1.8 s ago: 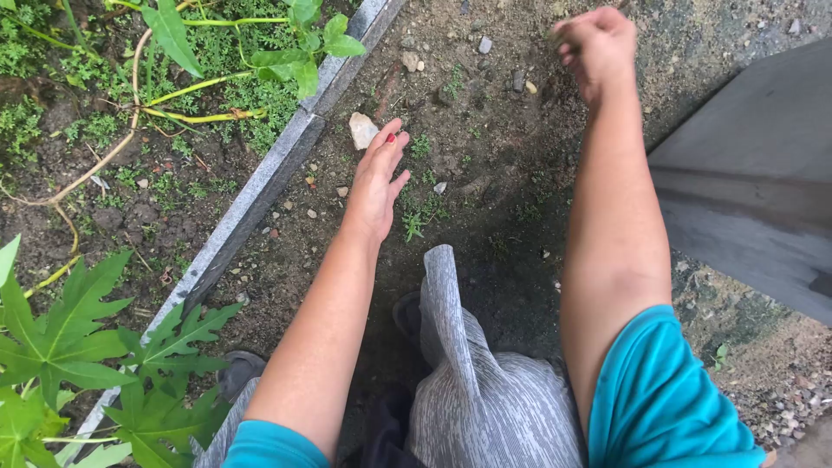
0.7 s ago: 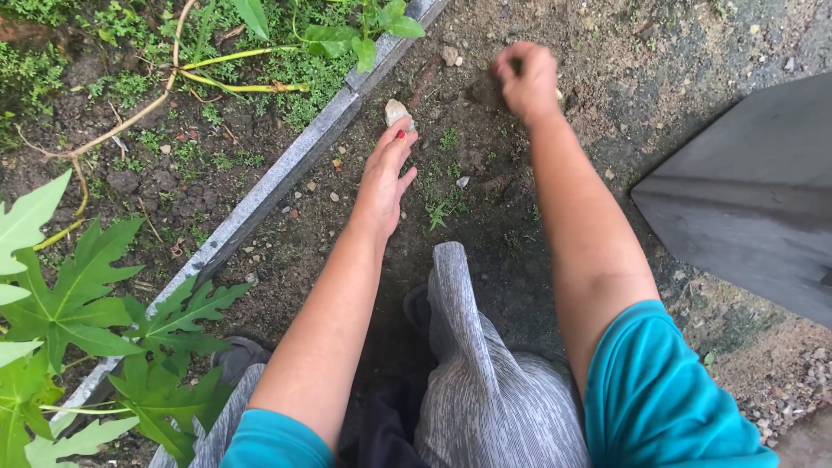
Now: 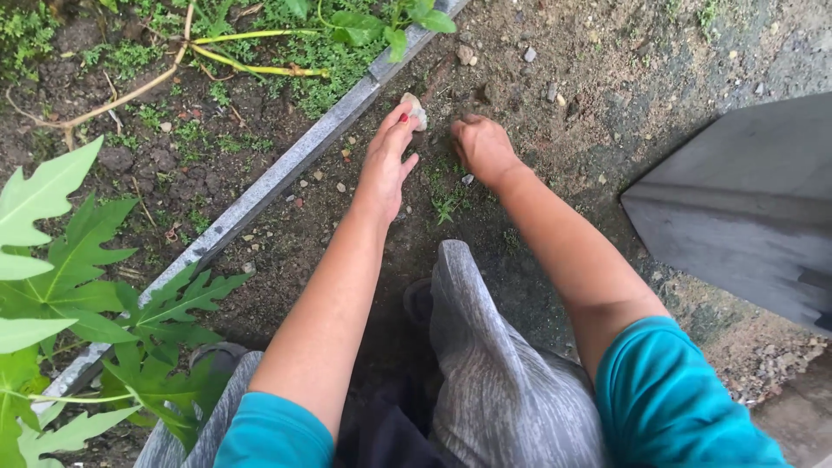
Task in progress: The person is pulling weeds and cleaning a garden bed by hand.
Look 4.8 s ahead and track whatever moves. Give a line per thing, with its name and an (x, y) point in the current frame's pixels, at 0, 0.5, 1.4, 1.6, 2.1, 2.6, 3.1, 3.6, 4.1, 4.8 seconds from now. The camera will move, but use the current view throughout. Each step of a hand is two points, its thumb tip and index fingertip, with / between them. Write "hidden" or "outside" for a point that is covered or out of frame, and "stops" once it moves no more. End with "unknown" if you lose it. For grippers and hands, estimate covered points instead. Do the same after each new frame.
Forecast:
left hand: (410, 122)/(411, 101) (413, 124)/(413, 103) (432, 133)/(432, 119) (441, 135)/(441, 119) (448, 140)/(448, 125) (466, 144)/(463, 129) stops
right hand: (458, 146)/(458, 137) (491, 122)/(497, 120) (513, 129)/(515, 128) (530, 140)/(535, 139) (536, 140)/(539, 141) (535, 174)/(536, 168) (535, 163)/(537, 156) (518, 162)/(521, 160) (511, 167)/(512, 163) (504, 176)/(505, 174)

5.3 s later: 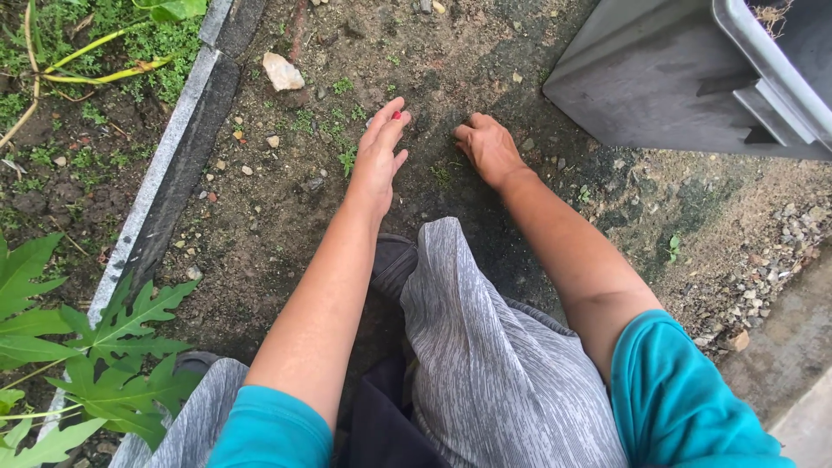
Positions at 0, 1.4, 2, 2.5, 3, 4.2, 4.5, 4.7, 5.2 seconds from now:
left hand: (400, 116)/(401, 99) (394, 116)/(396, 99) (394, 118)/(395, 100) (378, 115)/(376, 96) (337, 70)/(331, 40) (277, 106)/(219, 56) stops
right hand: (460, 145)/(459, 140) (456, 165)/(458, 158) (451, 173)/(450, 167) (504, 54)/(488, 48) unknown

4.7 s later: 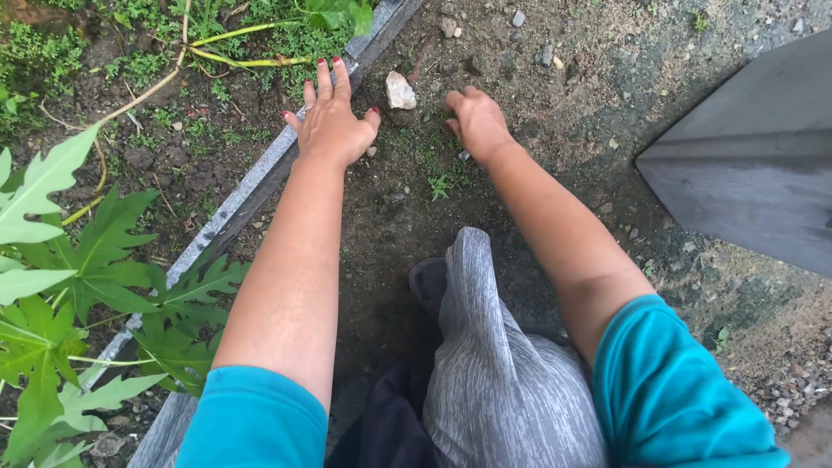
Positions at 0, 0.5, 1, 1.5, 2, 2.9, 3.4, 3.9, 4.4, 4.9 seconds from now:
right hand: (456, 117)/(450, 110) (502, 128)/(496, 124) (457, 115)/(455, 109) (457, 145)/(454, 133) (439, 134)/(440, 131) (418, 123)/(413, 117) (419, 125)/(419, 121) (399, 123)/(388, 106) (402, 138)/(397, 130) (395, 120)/(399, 114)

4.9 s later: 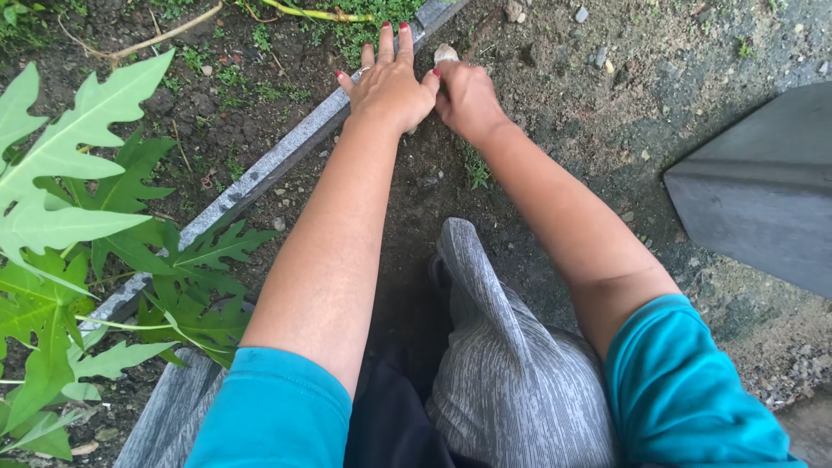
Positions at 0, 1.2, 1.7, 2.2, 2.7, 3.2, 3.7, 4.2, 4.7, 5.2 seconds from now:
small green weed sprig: (478, 173) (478, 173) (468, 162) (455, 153) (457, 157) (460, 158) (463, 160) (451, 159) (432, 120) (461, 119)
left hand: (432, 76)/(401, 24) (451, 166)/(458, 138) (456, 163)/(464, 155) (448, 156)/(444, 149) (446, 157)/(442, 153) (452, 156)/(445, 153) (455, 156)/(452, 155) (444, 148)/(445, 150) (431, 109)/(429, 113) (463, 116)/(458, 111)
right hand: (436, 95)/(439, 89) (500, 148)/(505, 146) (494, 167)/(494, 162) (495, 171)/(499, 158) (505, 171)/(508, 166) (476, 170)/(475, 155) (486, 174)/(489, 167) (482, 175)/(485, 170) (454, 203)/(454, 196) (476, 150)/(471, 128)

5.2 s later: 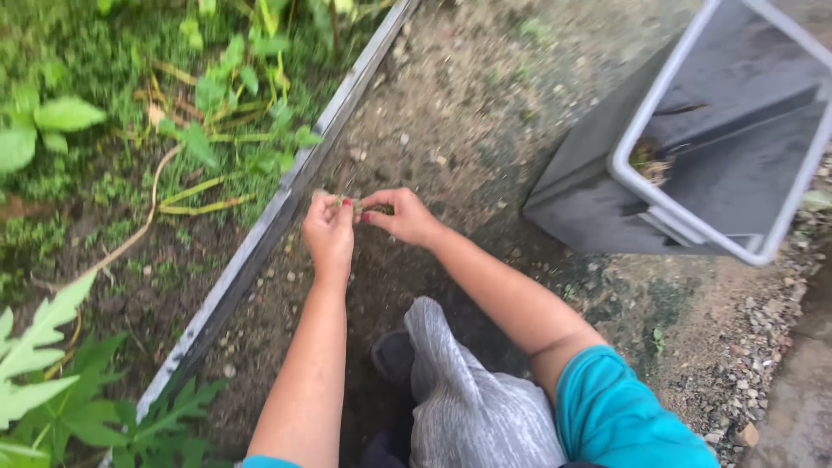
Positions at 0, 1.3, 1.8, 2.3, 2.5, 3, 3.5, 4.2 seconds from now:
gray plastic bin: (695, 146) (581, 140) (605, 132) (604, 131) (585, 79) outside (498, 93) (498, 93)
left hand: (348, 202)/(344, 199) (603, 218)/(585, 191) (562, 228)/(561, 211) (562, 180)/(564, 182) (548, 119)/(553, 115) outside (383, 86)/(389, 17) (165, 211)/(94, 169)
right hand: (366, 221)/(356, 207) (633, 190)/(634, 190) (609, 221)/(615, 214) (596, 218)/(596, 202) (578, 154)/(582, 132) (537, 31)/(545, 1) (459, 53)/(475, 32) (181, 166)/(173, 118)

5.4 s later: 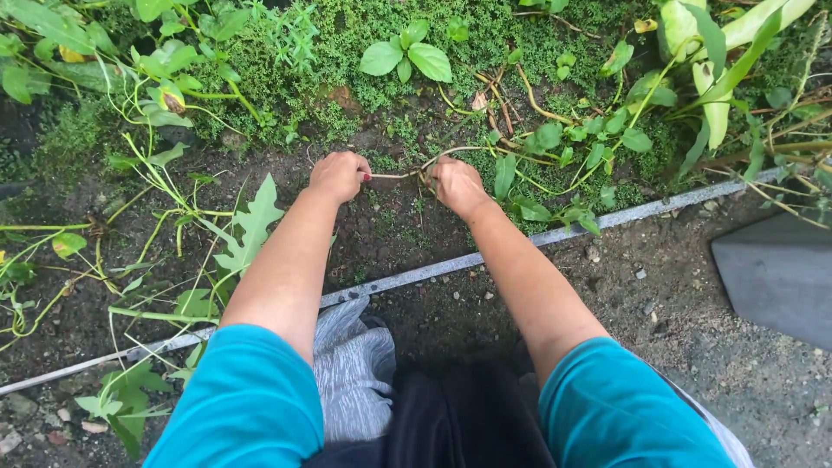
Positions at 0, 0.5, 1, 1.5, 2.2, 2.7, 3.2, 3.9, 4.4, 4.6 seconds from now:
trailing vine with tan and green stems: (416, 172) (418, 175) (416, 171) (430, 169) (421, 169) (435, 175) (438, 174) (423, 170) (420, 173) (422, 162)
left hand: (362, 179)/(367, 179) (383, 191)/(389, 183) (401, 172)/(408, 158) (430, 168)/(429, 166) (427, 165)/(431, 170) (445, 173)/(448, 175) (440, 176)/(450, 171) (429, 167)/(431, 167) (422, 166)/(425, 166) (422, 157)/(427, 156)
right hand: (439, 179)/(432, 181) (462, 170)/(454, 162) (449, 173)/(437, 171) (484, 100)/(480, 103) (541, 102)/(527, 97) (441, 181)/(437, 188) (451, 184)/(444, 183) (472, 138)/(472, 150) (441, 167)/(435, 166) (534, 80)/(533, 95)

